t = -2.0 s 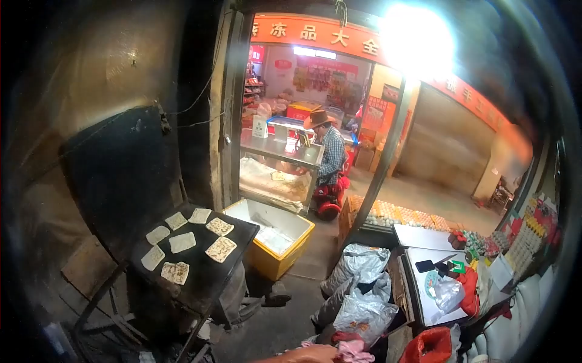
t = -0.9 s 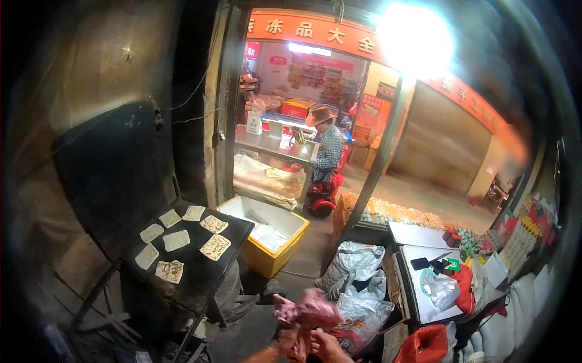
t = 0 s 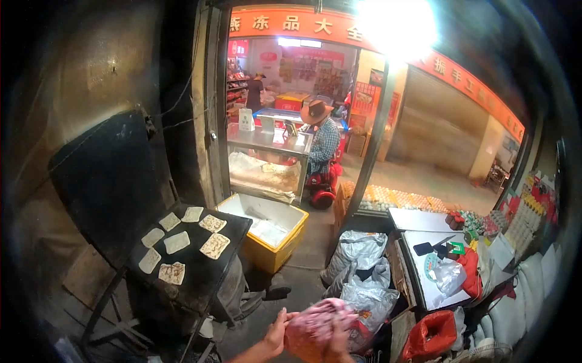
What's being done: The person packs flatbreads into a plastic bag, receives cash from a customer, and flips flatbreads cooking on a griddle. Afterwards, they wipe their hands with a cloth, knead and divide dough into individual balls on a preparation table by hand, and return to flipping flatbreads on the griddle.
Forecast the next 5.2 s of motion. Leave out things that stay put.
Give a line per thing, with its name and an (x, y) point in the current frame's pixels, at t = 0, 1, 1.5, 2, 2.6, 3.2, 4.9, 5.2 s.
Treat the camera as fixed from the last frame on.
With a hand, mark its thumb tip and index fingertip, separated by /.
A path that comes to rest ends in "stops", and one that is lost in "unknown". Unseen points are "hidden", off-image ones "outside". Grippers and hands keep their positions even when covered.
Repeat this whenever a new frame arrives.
pink polka-dot cloth: (320, 329) (310, 305) (300, 339) (257, 340) (288, 321) (323, 329) hidden hidden
left hand: (283, 313)/(298, 318) (292, 360)/(293, 348) outside/(318, 361) (308, 257)/(319, 254) (280, 279)/(282, 279) (285, 333)/(288, 331) (213, 331)/(211, 328) (226, 283)/(219, 271)
right hand: (325, 324)/(321, 310) (305, 319)/(304, 311) (309, 332)/(296, 333) (287, 328)/(259, 333) (263, 354)/(264, 340) (344, 323)/(324, 321) outside (338, 333)/(340, 333)

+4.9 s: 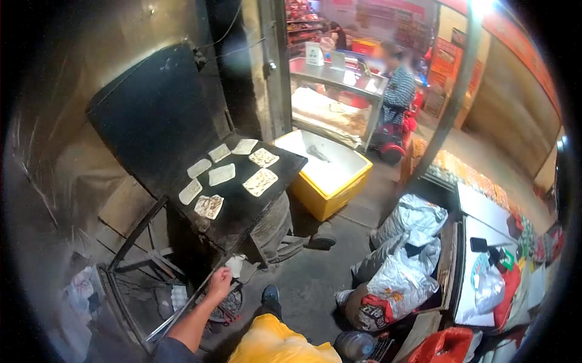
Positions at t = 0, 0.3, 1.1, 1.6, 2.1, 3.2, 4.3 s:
square flatbread: (222, 174) (222, 174) (224, 174) (239, 197) (242, 203) (233, 194) (237, 202)
left hand: (231, 275)/(230, 271) (259, 225)/(254, 210) (244, 188)/(232, 179) (253, 216)/(243, 207) (235, 200)/(235, 196) (260, 190)/(255, 177) (202, 169)/(197, 170)
right hand: (362, 360)/(361, 362) (360, 312)/(362, 312) (342, 282)/(351, 282) (349, 275)/(353, 274) (345, 275)/(349, 278) (341, 275)/(348, 273) (348, 264)/(342, 263)

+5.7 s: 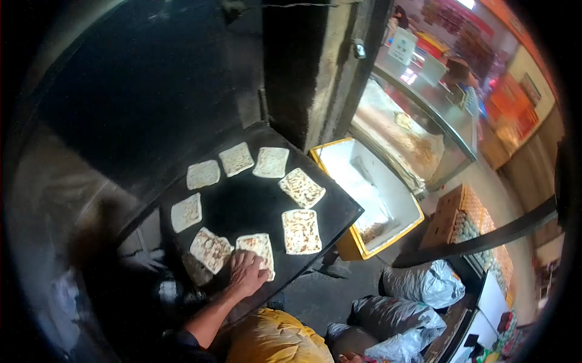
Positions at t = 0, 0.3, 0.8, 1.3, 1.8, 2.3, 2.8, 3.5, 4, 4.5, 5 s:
white woven sack with red print: hidden hidden (71, 297) (71, 297) (71, 297) (71, 297) (82, 311) (96, 311) (81, 323) (79, 312) (79, 312)
large piece of dough: hidden hidden hidden hidden hidden hidden hidden (80, 346) (87, 356) outside outside
left hand: (265, 272)/(260, 261) (261, 327)/(255, 316) outside outside outside outside unknown
right hand: (342, 355)/(347, 351) (353, 350)/(358, 346) (324, 354)/(326, 348) outside outside outside/(100, 357) outside/(88, 359) (86, 350)/(86, 344) (78, 356)/(78, 351) outside outside/(98, 358)

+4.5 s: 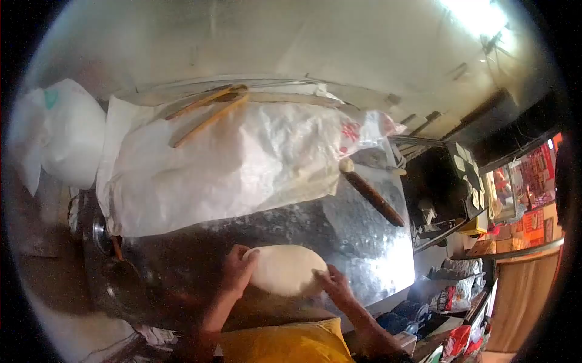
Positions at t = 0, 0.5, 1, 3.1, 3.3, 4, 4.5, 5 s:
large piece of dough: (286, 270) (286, 268) (286, 267) (288, 256) stops
wooden rolling pin: (374, 198) (374, 198) (358, 182) (320, 108) stops
cleaver with wooden handle: (373, 160) (373, 160) (373, 160) (346, 267) (356, 258) (349, 265) (353, 265) (346, 278)
round metal bowl: (125, 283) (125, 283) (125, 283) (125, 283) (125, 283) (123, 300) (112, 288) (112, 288)
left hand: (255, 259)/(248, 252) (327, 270)/(316, 248) (325, 265)/(311, 243) (247, 273)/(241, 256) (185, 300)/(190, 293) (133, 313)/(140, 307) (216, 282)/(213, 271) (292, 247)/(286, 228)
right hand: (316, 276)/(317, 268) (358, 254)/(364, 238) (389, 201)/(392, 190) (353, 289)/(344, 293) (353, 290)/(353, 285) (352, 288)/(350, 289) (356, 300)/(354, 299) (348, 304)/(346, 299)

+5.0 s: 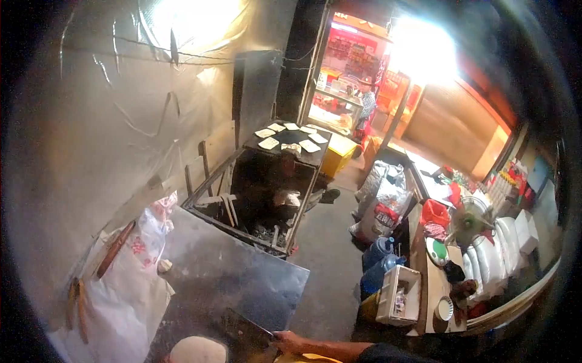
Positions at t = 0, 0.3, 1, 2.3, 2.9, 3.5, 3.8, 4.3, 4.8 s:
large piece of dough: (197, 351) (197, 351) (197, 351) (191, 358) (202, 358) outside outside outside outside
cut half of dough: hidden hidden hidden hidden hidden (189, 346) (144, 312) stops
cleaver with wooden handle: (248, 329) (237, 329) (235, 334) outside (202, 358) (276, 280) (214, 247) (182, 240) (182, 240)
small lump of dough: (165, 266) (165, 266) (165, 266) (165, 266) (165, 266) (165, 266) (165, 266) (164, 265) (122, 302)
left hand: (180, 350)/(167, 341) (178, 342)/(165, 335) (181, 348)/(169, 343) outside outside (188, 336)/(172, 330) (139, 310)/(130, 310) (163, 327)/(147, 323) (229, 361)/(208, 357)
right hand: (268, 344)/(268, 340) (264, 328)/(263, 327) (262, 326)/(267, 330) outside/(182, 362) (220, 346)/(214, 343) (291, 285)/(292, 281) (225, 257)/(225, 251) (166, 273)/(161, 267) (195, 303)/(184, 295)

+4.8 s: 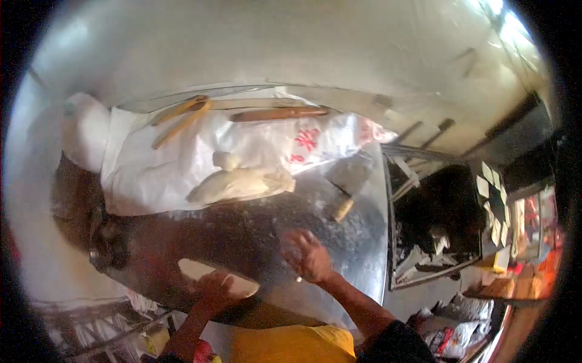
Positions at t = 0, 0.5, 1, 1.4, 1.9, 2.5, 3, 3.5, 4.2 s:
large piece of dough: (218, 279) (222, 269) (218, 271) (220, 286) (227, 290) (230, 272) (223, 295) (231, 283) (233, 286)
left hand: (241, 297)/(233, 276) (234, 282)/(225, 251) (224, 281)/(225, 263) (230, 296)/(232, 277) (226, 289)/(227, 274) (219, 281)/(220, 262) (212, 303)/(216, 288) (237, 296)/(248, 277) (228, 293)/(234, 265)
right hand: (289, 253)/(291, 235) (311, 281)/(318, 262) (267, 297)/(278, 280) (235, 303)/(245, 288) (204, 294)/(217, 274) (239, 285)/(240, 269) (218, 300)/(231, 286) (226, 285)/(246, 269) (243, 295)/(260, 280)

